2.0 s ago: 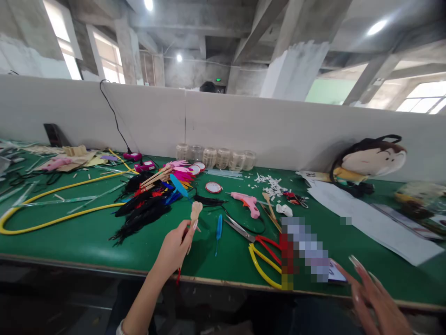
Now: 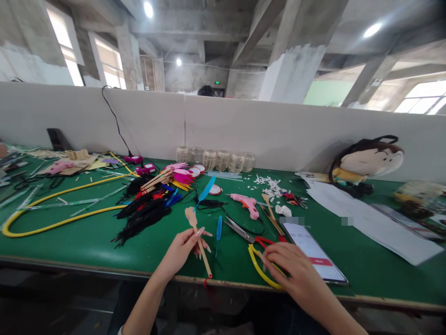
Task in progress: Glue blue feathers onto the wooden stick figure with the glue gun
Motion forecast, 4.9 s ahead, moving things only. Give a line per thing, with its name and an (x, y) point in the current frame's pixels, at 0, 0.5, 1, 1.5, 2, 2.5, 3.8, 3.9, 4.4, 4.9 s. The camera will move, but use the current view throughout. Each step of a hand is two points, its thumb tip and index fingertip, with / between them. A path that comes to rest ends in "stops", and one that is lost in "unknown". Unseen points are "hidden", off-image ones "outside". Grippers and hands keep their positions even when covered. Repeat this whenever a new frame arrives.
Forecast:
pink glue gun: (247, 203) (247, 203) (248, 203) (253, 193) (259, 194) (238, 207) (238, 204) stops
left hand: (203, 230)/(208, 236) (203, 231)/(207, 232) (207, 237)/(208, 245) (207, 238)/(210, 244) (203, 234)/(203, 238) (203, 235)/(204, 239) (205, 238)/(208, 234) stops
right hand: (266, 262)/(266, 265) (239, 236)/(242, 230) (247, 210)/(258, 202) (255, 202)/(256, 203) (255, 205)/(257, 206) (235, 216)/(241, 211) (237, 213)/(248, 204) (240, 212)/(249, 204) stops

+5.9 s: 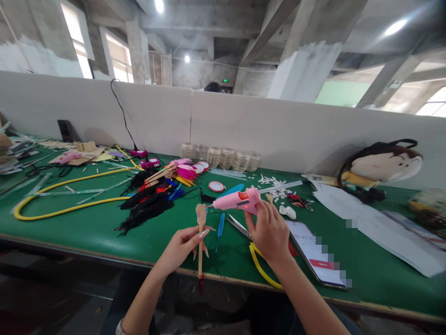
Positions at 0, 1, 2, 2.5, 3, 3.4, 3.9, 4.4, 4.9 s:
blue feather: (221, 227) (221, 227) (222, 224) (220, 225) (256, 207) (253, 207) (252, 208) stops
pink glue gun: (240, 200) (278, 189) (263, 212) stops
left hand: (206, 232)/(212, 229) (201, 227)/(209, 228) (201, 229)/(207, 233) (202, 229)/(208, 233) (206, 235)/(207, 238) (212, 244)/(213, 244) stops
right hand: (247, 208)/(251, 201) (268, 192)/(269, 200) (222, 220)/(232, 226) (223, 236)/(227, 238) (241, 206)/(239, 208) (237, 207)/(241, 218) (234, 208)/(236, 217) stops

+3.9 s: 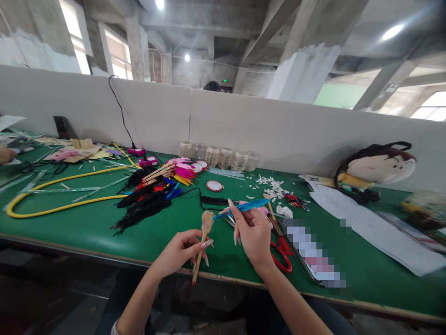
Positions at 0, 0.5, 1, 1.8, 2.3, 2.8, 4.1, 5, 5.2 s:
left hand: (209, 243)/(211, 243) (209, 243)/(212, 243) (208, 243)/(212, 243) (208, 243)/(212, 245) (208, 244)/(211, 246) (208, 242)/(209, 246) (209, 246)/(211, 249) (210, 245)/(208, 252) (210, 245)/(207, 253)
right hand: (232, 207)/(234, 216) (231, 207)/(233, 213) (230, 206)/(234, 216) (230, 209)/(234, 217) (247, 201)/(246, 204) (250, 197)/(248, 206) (218, 212)/(221, 219) (217, 212)/(222, 225) (217, 213)/(222, 226)

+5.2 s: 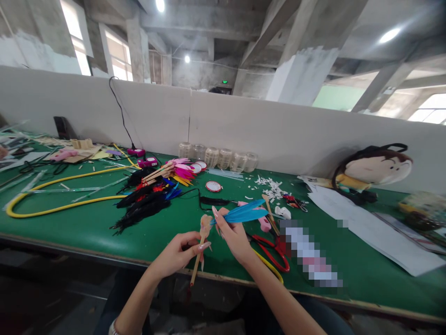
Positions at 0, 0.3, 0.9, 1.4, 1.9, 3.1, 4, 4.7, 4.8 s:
blue feather: (244, 207) (244, 208) (243, 208) (242, 207) (244, 211) (240, 211) (174, 195) (206, 199) (207, 199)
left hand: (208, 244)/(206, 253) (207, 244)/(205, 252) (207, 244)/(204, 250) (208, 244)/(204, 251) (208, 245)/(207, 250) (208, 244)/(206, 250) (202, 237)/(210, 241) (207, 251)/(209, 266) (207, 252)/(208, 266)
right hand: (215, 213)/(220, 226) (212, 216)/(217, 225) (213, 215)/(215, 224) (213, 212)/(217, 226) (212, 216)/(216, 230) (211, 217)/(213, 228) (255, 192)/(247, 206) (211, 224)/(207, 221) (212, 224)/(208, 221)

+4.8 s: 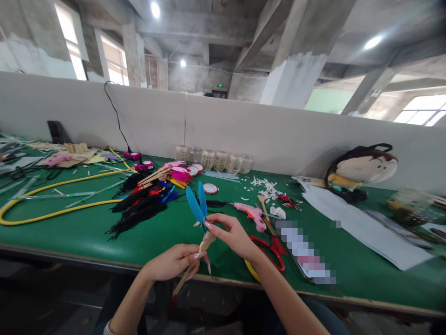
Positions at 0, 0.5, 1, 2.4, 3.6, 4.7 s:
wooden stick figure: (195, 260) (196, 261) (195, 262) (191, 244) stops
blue feather: (202, 201) (205, 203) (204, 203) (211, 189) (217, 194) (219, 195)
pink glue gun: (253, 214) (253, 214) (253, 214) (259, 197) (244, 212) (244, 212)
left hand: (203, 253)/(205, 268) (204, 255)/(206, 269) (204, 255)/(207, 270) (197, 230)/(194, 237) (197, 233)/(195, 242) (197, 232)/(195, 242)
right hand: (207, 225)/(203, 222) (204, 227)/(206, 227) (202, 230)/(203, 229) (254, 203)/(263, 205) (275, 211)/(277, 204) (278, 209)/(277, 211)

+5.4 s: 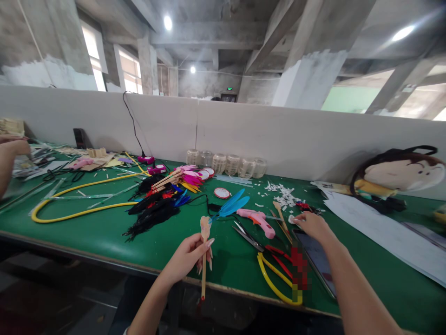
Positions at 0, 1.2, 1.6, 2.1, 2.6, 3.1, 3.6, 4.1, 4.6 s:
wooden stick figure: (205, 254) (205, 253) (204, 246) stops
blue feather: (233, 201) (227, 197) (220, 205) (216, 206) stops
left hand: (212, 239)/(209, 250) (211, 238)/(209, 250) (214, 231)/(205, 237) (195, 213)/(188, 219) (186, 195)/(182, 195) (187, 188)/(185, 191) stops
right hand: (292, 218)/(294, 221) (288, 210)/(293, 217) (286, 214)/(289, 220) (289, 215)/(292, 222) (288, 216)/(292, 222) (290, 214)/(293, 216) (289, 215)/(293, 222) (290, 217)/(289, 219) (292, 216)/(286, 216)

